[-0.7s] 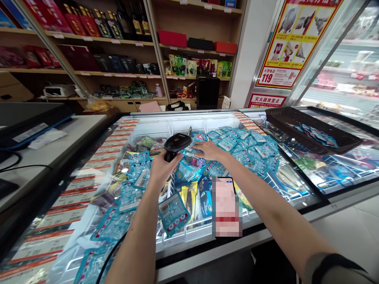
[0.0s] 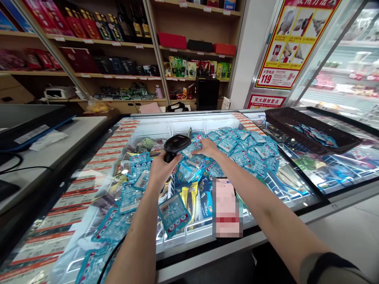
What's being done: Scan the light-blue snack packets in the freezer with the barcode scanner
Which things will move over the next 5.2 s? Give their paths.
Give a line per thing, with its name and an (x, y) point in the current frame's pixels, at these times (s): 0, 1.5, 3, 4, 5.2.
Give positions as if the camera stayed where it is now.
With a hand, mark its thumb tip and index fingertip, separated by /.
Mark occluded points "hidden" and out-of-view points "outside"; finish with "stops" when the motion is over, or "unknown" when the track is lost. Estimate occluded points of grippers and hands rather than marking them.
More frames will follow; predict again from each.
black barcode scanner: (176, 145) (189, 151) (175, 146) (187, 150) (192, 153)
light-blue snack packet: (192, 149) (216, 141) hidden hidden hidden
light-blue snack packet: hidden hidden (197, 156) (219, 139) (219, 140)
left hand: (180, 156)/(176, 159) (192, 163)/(185, 167) (181, 157)/(176, 160) (190, 162)/(183, 167) (195, 167)/(188, 169)
right hand: (191, 153)/(199, 145) (223, 140)/(224, 143) (199, 160)/(205, 152) (227, 139)/(229, 141) (227, 139)/(229, 141)

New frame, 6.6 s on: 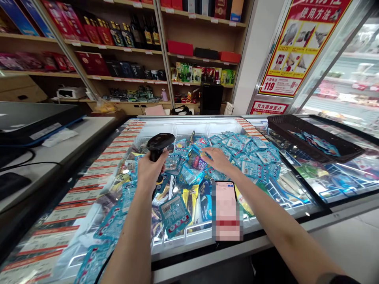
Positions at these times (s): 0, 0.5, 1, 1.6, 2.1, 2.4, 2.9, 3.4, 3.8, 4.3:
black barcode scanner: (159, 144) (159, 147) (158, 150) (178, 154) (186, 157) (186, 158) (180, 153) (174, 151) (168, 149) (171, 151)
light-blue snack packet: (173, 163) (170, 164) (188, 153) (221, 143) (218, 145) (215, 147) (230, 141) (242, 142) hidden hidden
right hand: (202, 157)/(200, 151) (173, 164)/(175, 149) (186, 160)/(196, 146) (229, 142)/(230, 142) (226, 145)/(229, 145) (223, 146)/(226, 145) (237, 141)/(239, 139) (245, 143)/(248, 139) (205, 151)/(208, 149) (207, 149)/(210, 150)

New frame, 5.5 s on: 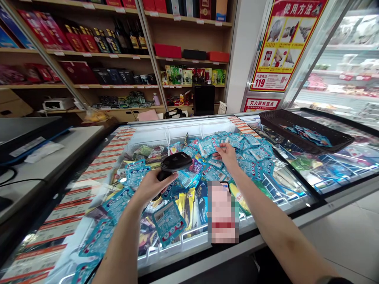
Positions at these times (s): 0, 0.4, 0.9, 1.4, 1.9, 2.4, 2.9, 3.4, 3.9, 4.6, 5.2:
black barcode scanner: (175, 163) (176, 163) (175, 163) (161, 157) (156, 156) (155, 156) (153, 156) (153, 156) (160, 158) (175, 163) (176, 164)
light-blue snack packet: (208, 145) (209, 146) (209, 146) (230, 140) (242, 140) (243, 141) hidden hidden hidden hidden hidden
light-blue snack packet: hidden hidden hidden (188, 152) (188, 152) (188, 152) (188, 152) (189, 158) (199, 160) (209, 152) (209, 152)
left hand: (178, 176)/(169, 182) (178, 177)/(170, 183) (178, 176)/(169, 183) (168, 169)/(162, 175) (163, 169)/(158, 174) (164, 166)/(157, 172) (162, 166)/(155, 174) (160, 166)/(156, 173) (166, 169)/(160, 176) (177, 177)/(170, 182) (178, 177)/(169, 184)
right hand: (215, 147)/(219, 146) (215, 147)/(219, 146) (215, 147)/(219, 146) (240, 137)/(241, 137) (250, 141)/(251, 140) (243, 144)/(245, 142) (200, 152)/(196, 147) (188, 161)/(191, 155) (199, 152)/(202, 150) (215, 149)/(216, 149) (216, 150)/(217, 149)

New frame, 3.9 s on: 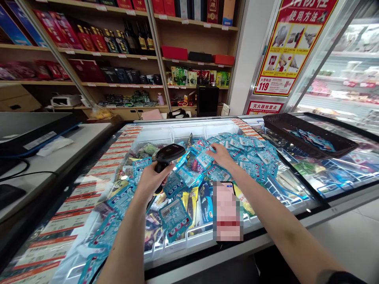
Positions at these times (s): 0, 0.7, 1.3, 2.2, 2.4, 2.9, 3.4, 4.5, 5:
black barcode scanner: (169, 155) (183, 161) (183, 161) (177, 156) (174, 155) (159, 156) (124, 170) (85, 193) (133, 174)
light-blue snack packet: (205, 159) (216, 151) (216, 151) (234, 144) (238, 145) (241, 152) hidden hidden hidden
light-blue snack packet: (175, 219) (175, 219) (175, 219) (175, 219) (175, 219) (175, 219) (175, 219) (154, 192) hidden
bunch of light-blue snack packets: (108, 230) (108, 230) (108, 230) (108, 230) (108, 230) (108, 230) (108, 230) (120, 210) (151, 175)
left hand: (175, 165)/(168, 172) (185, 174)/(177, 179) (186, 174)/(177, 181) (182, 168)/(174, 175) (179, 167)/(171, 172) (165, 171)/(155, 179) (132, 188)/(120, 202) (95, 210)/(83, 224) (138, 188)/(133, 193)
right hand: (205, 151)/(208, 150) (222, 149)/(222, 148) (222, 149)/(223, 149) (240, 141)/(243, 138) (246, 141)/(249, 138) (241, 149)/(240, 144) (181, 230)/(162, 201) (138, 223)/(137, 194) (165, 181)/(162, 164)

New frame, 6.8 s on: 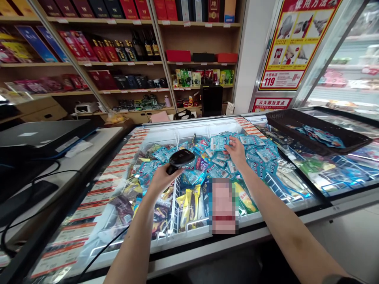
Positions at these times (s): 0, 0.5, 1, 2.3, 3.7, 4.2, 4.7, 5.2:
black barcode scanner: (181, 159) (189, 157) (195, 154) (195, 155) (179, 152) (181, 152) stops
light-blue snack packet: hidden hidden hidden hidden (191, 164) (213, 148) (217, 149) (215, 150)
left hand: (185, 171)/(178, 174) (191, 167)/(185, 170) (198, 164)/(193, 166) (197, 166)/(192, 167) (183, 161)/(178, 165) (184, 162)/(180, 164) stops
right hand: (225, 145)/(229, 137) (224, 147)/(224, 140) (224, 147)/(223, 141) (225, 147)/(224, 140) (191, 171)/(192, 157) (212, 151)/(216, 138) (219, 154)/(221, 140) (219, 154)/(217, 144)

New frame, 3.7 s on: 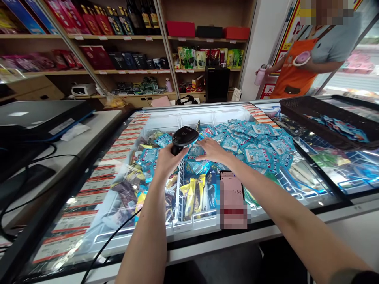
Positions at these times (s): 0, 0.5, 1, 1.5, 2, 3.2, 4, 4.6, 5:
black barcode scanner: (184, 138) (186, 139) (188, 139) (188, 139) (195, 144) (184, 137) (168, 135) (156, 139) (146, 143)
light-blue snack packet: (197, 152) (222, 135) (227, 138) (223, 139) (225, 142) (239, 134) hidden hidden hidden
left hand: (188, 149)/(182, 153) (190, 150)/(184, 152) (192, 151)/(185, 153) (193, 151)/(186, 154) (197, 156)/(190, 159) (188, 150)/(182, 153) (173, 148)/(168, 150) unknown
right hand: (196, 160)/(197, 144) (221, 139)/(226, 124) (229, 143)/(231, 127) (228, 143)/(226, 132) (231, 138)/(230, 135) (239, 136)/(241, 130) (228, 139)/(225, 136) (197, 146)/(195, 145) (176, 149)/(182, 140)

